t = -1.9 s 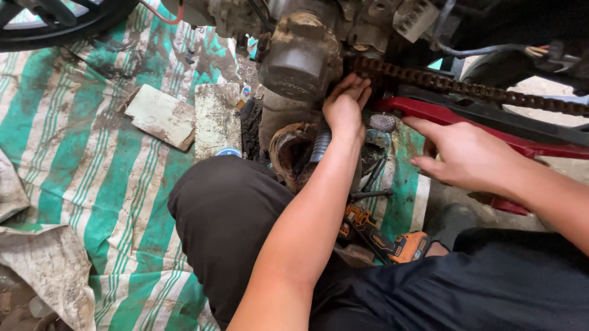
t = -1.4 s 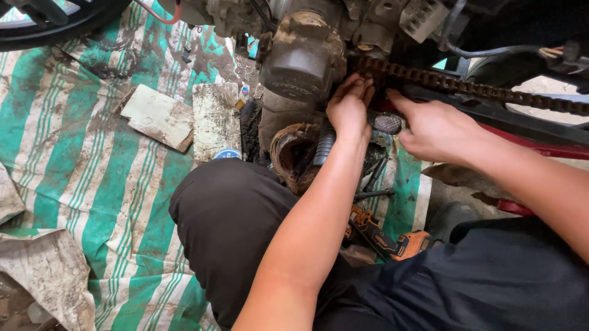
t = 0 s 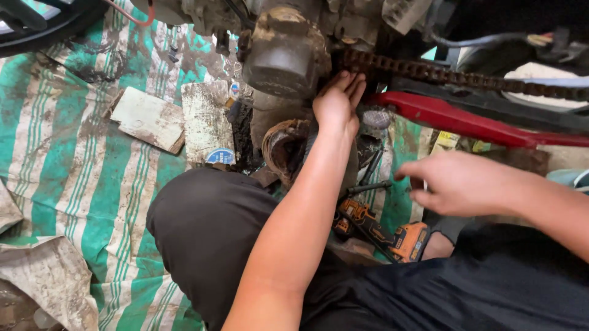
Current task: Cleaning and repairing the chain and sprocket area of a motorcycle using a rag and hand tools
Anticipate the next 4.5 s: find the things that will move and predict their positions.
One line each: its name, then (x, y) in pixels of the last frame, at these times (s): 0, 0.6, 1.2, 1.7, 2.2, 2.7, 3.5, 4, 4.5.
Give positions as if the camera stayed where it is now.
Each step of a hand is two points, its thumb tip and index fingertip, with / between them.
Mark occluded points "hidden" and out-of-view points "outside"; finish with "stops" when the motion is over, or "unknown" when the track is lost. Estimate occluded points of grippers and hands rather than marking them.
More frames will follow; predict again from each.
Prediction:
black socket wrench: (367, 188) (349, 195) (360, 201) (390, 143) (373, 127) (368, 130) (363, 125) (365, 119) (361, 126)
right hand: (422, 196)/(409, 184) (363, 188)/(364, 189) (366, 213)/(366, 205) (386, 137)/(384, 149) (361, 116)/(370, 129) (355, 121)/(364, 134) (348, 119)/(358, 133) (355, 110)/(363, 123) (349, 118)/(359, 130)

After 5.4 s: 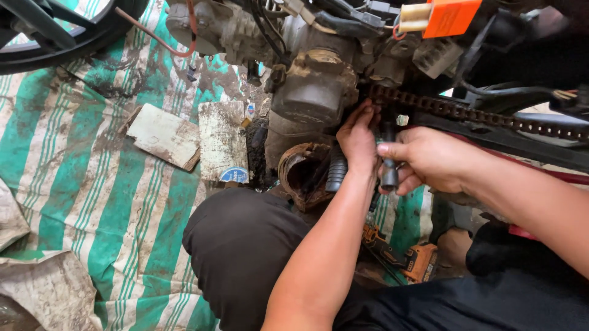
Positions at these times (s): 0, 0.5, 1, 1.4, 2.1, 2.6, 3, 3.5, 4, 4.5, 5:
black socket wrench: (388, 156) (387, 150) (391, 152) (389, 151) (394, 180) (419, 225) (350, 209) (366, 213) (363, 185) (372, 186) (373, 191)
T-handle wrench: (385, 267) (385, 267) (385, 267) (385, 267) (385, 267) (385, 267) (385, 267) (385, 267) (385, 267) (385, 267) (395, 254)
left hand: (370, 110)/(367, 103) (369, 109)/(365, 102) (367, 109)/(363, 102) (368, 109)/(364, 101) (373, 109)/(370, 101) (366, 116)/(368, 107) (362, 146)/(368, 133) (365, 209)/(360, 211) (332, 214)/(326, 210) (351, 232)/(347, 232) (379, 233)/(370, 227)
right hand: (378, 146)/(386, 159) (383, 134)/(389, 146) (384, 138)/(389, 150) (383, 138)/(389, 149) (386, 178)/(391, 184) (436, 231)/(435, 231) (364, 217)/(367, 217) (372, 215)/(375, 212) (372, 195)/(374, 194) (366, 210)/(366, 208) (370, 262)/(379, 253)

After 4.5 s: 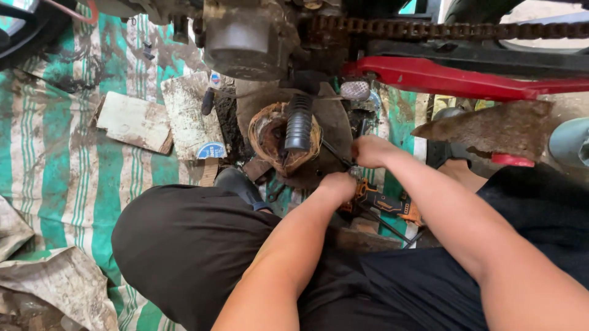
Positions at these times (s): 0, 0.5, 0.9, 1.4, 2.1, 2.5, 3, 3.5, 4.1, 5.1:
T-handle wrench: (384, 223) (392, 204) (398, 190) (413, 180) (405, 183) (409, 181) (411, 229) (423, 237) (402, 208) (402, 208)
small metal bolt: hidden hidden hidden hidden hidden hidden hidden (422, 125) (437, 119) (458, 126)
left hand: (349, 189)/(346, 190) (374, 183)/(364, 179) (337, 163)/(332, 164) (302, 150)/(298, 158) (350, 126)/(345, 124) (347, 121)/(344, 115) (390, 154)/(393, 151) (408, 110)/(409, 86) (421, 107)/(412, 66) (439, 139)/(434, 82)
right hand: (359, 162)/(360, 160) (374, 217)/(384, 206) (392, 196)/(395, 200) (405, 171)/(402, 176) (384, 169)/(387, 174) (392, 171)/(392, 175) (378, 176)/(382, 178) (397, 193)/(396, 193) (475, 139)/(452, 118) (491, 145)/(476, 117)

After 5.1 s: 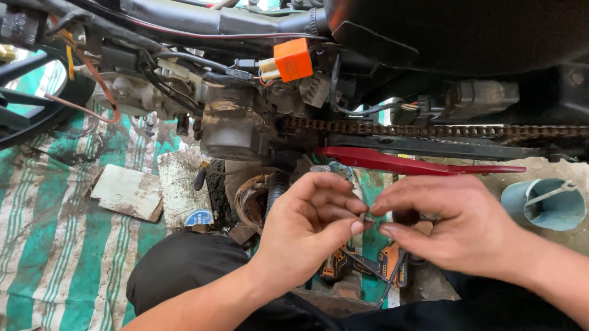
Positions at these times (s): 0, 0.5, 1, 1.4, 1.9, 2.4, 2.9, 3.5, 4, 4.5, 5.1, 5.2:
dirty brown rag: (410, 218) (406, 187) (426, 193) (453, 196) (431, 221) (424, 218) (425, 206) (424, 206) (424, 209) (430, 215) stops
small metal bolt: (368, 219) (356, 212) (351, 197) (387, 192) (409, 199) (409, 198) (406, 197) (408, 202) (409, 207) (407, 207) stops
left hand: (354, 229)/(347, 188) (346, 225)/(335, 189) (342, 211)/(333, 177) (379, 205)/(375, 176) (400, 207)/(398, 184) (404, 198)/(406, 189) (394, 202)/(392, 163) (395, 210)/(401, 170) (393, 212)/(400, 162) (393, 213)/(397, 164) (392, 211)/(392, 163) (391, 210)/(391, 163)
right hand: (394, 231)/(381, 211) (423, 203)/(428, 202) (443, 202)/(441, 183) (462, 176)/(454, 173) (422, 210)/(409, 196) (407, 206)/(409, 194) (421, 213)/(423, 201) (421, 228)/(420, 213) (430, 222)/(427, 206) (438, 220)/(422, 192) (440, 213)/(423, 198) (449, 214)/(422, 197)

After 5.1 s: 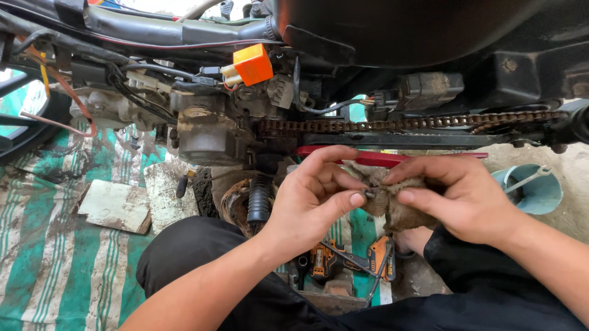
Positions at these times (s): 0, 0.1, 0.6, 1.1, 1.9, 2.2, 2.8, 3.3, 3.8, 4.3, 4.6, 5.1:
dirty brown rag: (394, 200) (396, 201) (395, 209) (394, 207) (391, 213) (390, 218) (386, 215) (387, 209) (384, 205) stops
small metal bolt: (369, 193) (369, 193) (374, 199) (370, 193) (375, 197) (373, 204) (369, 207) (368, 203) (367, 199) stops
left hand: (357, 200)/(354, 154) (357, 199)/(354, 155) (365, 208)/(364, 160) (359, 196)/(354, 150) (363, 201)/(356, 167) (362, 207)/(362, 167) (359, 209)/(364, 154) (357, 210)/(365, 164) (356, 207)/(363, 162) (357, 207)/(361, 159) stops
right hand: (408, 198)/(390, 185) (415, 198)/(389, 185) (393, 205)/(382, 199) (396, 204)/(383, 191) (392, 209)/(384, 194) (390, 217)/(382, 202) (385, 217)/(378, 205) (380, 217)/(374, 209) (377, 213)/(370, 203) (382, 206)/(372, 194) stops

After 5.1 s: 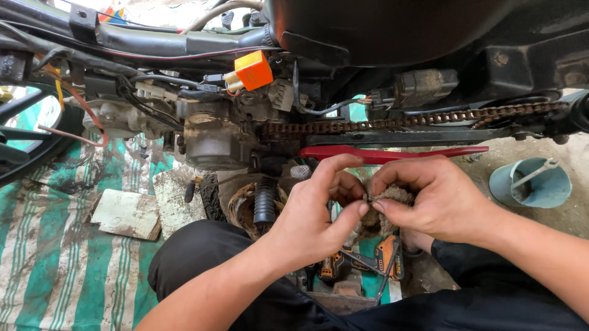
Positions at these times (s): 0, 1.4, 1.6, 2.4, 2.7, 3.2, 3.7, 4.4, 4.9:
T-handle wrench: (361, 262) (361, 262) (361, 262) (361, 262) (361, 262) (361, 262) (361, 262) (361, 262) (338, 243)
dirty brown rag: (385, 208) (384, 210) (403, 206) (394, 201) (369, 198) (399, 186) (395, 197) (438, 167) (385, 178)
small metal bolt: (367, 199) (360, 197) (357, 194) (374, 207) (368, 202) (364, 199) (372, 199) (348, 183) hidden
left hand: (360, 208)/(360, 161) (349, 209)/(354, 154) (347, 205)/(349, 150) (366, 215)/(361, 170) (361, 213)/(358, 159) (354, 209)/(347, 149) (367, 203)/(352, 159) (344, 193)/(334, 147) (301, 177)/(308, 166)
right hand: (387, 209)/(375, 197) (384, 213)/(375, 200) (424, 205)/(406, 190) (405, 222)/(390, 192) (387, 219)/(382, 204) (421, 203)/(420, 178) (405, 195)/(399, 180) (482, 169)/(460, 154) (385, 270)/(385, 256)

